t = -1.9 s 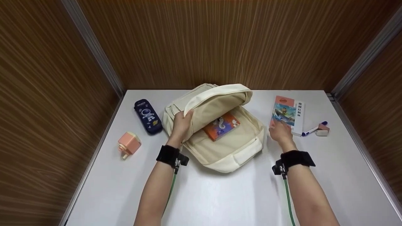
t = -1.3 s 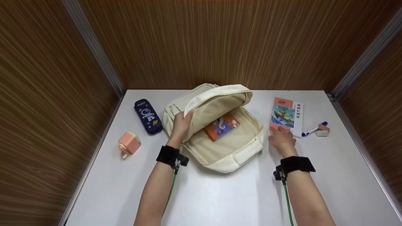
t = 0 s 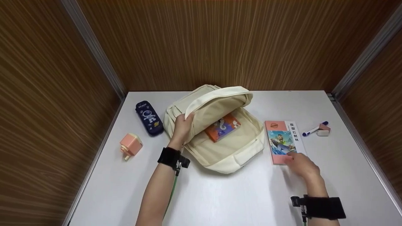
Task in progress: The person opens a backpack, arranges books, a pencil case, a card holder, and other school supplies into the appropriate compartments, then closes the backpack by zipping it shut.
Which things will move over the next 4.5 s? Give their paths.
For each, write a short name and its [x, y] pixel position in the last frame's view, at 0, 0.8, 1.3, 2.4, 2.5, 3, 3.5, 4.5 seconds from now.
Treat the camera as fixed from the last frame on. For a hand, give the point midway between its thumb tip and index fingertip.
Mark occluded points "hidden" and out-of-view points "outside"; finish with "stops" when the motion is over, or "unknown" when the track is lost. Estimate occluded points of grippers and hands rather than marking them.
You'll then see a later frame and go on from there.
pink and white illustrated book: [285, 142] [285, 142] [286, 141] [289, 129] [282, 132] [250, 135] [234, 130] [223, 125]
right hand: [288, 155] [301, 158] [300, 158] [314, 132] [308, 134] [274, 136] [257, 131] [241, 125]

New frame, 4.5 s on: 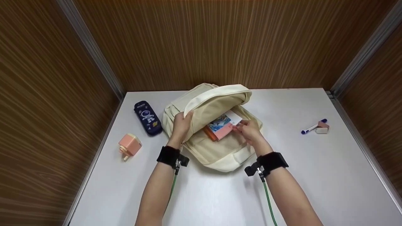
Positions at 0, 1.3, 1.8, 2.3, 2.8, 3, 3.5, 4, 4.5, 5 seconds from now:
cream backpack: [213, 127] [212, 126] [212, 126] [214, 125] [222, 126] [228, 127] [232, 126] stops
pink and white illustrated book: [222, 124] [219, 134] hidden hidden hidden hidden hidden hidden hidden hidden
left hand: [197, 112] [210, 132] [213, 139] [218, 142] [217, 144] [219, 144] [220, 142] [217, 136] [191, 120] [194, 124]
right hand: [240, 124] [254, 113] [251, 127] [251, 134] [255, 145] [258, 149] [261, 146] [237, 133] [232, 132] [233, 132]

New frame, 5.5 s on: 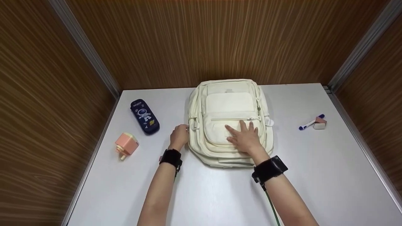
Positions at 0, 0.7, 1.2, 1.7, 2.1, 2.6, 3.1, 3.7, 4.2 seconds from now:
left hand: [193, 127] [192, 142] [193, 154] [201, 162] [206, 160] [203, 159] [201, 154] [195, 138] [194, 138]

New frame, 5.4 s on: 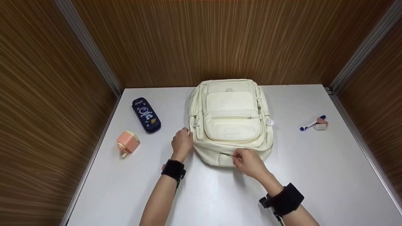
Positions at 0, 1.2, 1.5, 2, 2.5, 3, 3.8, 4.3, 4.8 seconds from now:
left hand: [195, 130] [222, 138] [219, 139] [228, 143] [234, 142] [233, 144] [233, 151] [235, 152] [235, 154]
right hand: [237, 157] [245, 151] [252, 151] [252, 150] [256, 150] [273, 147] [279, 139] [278, 142] [276, 135]

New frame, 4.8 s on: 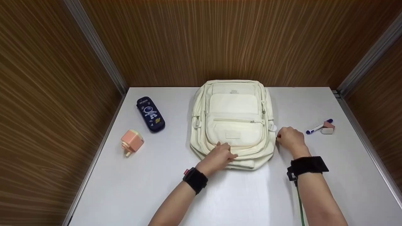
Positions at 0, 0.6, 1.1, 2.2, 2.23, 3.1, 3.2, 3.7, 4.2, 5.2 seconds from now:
left hand: [239, 157] [238, 160] [236, 164] [229, 148] [229, 148] [232, 144] [232, 144] [232, 143] [233, 141] [234, 140]
right hand: [281, 138] [279, 128] [278, 129] [269, 116] [269, 116] [267, 120] [267, 122] [265, 127] [268, 126] [272, 138]

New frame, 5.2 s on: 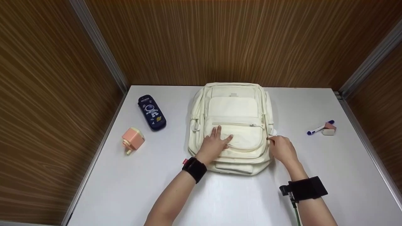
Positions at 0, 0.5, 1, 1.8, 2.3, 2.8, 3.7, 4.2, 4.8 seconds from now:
left hand: [235, 139] [234, 137] [233, 136] [233, 136] [233, 137] [230, 149] [234, 158] [220, 154] [207, 148]
right hand: [273, 138] [272, 141] [272, 151] [252, 156] [240, 156] [244, 158] [242, 155] [244, 154] [247, 155]

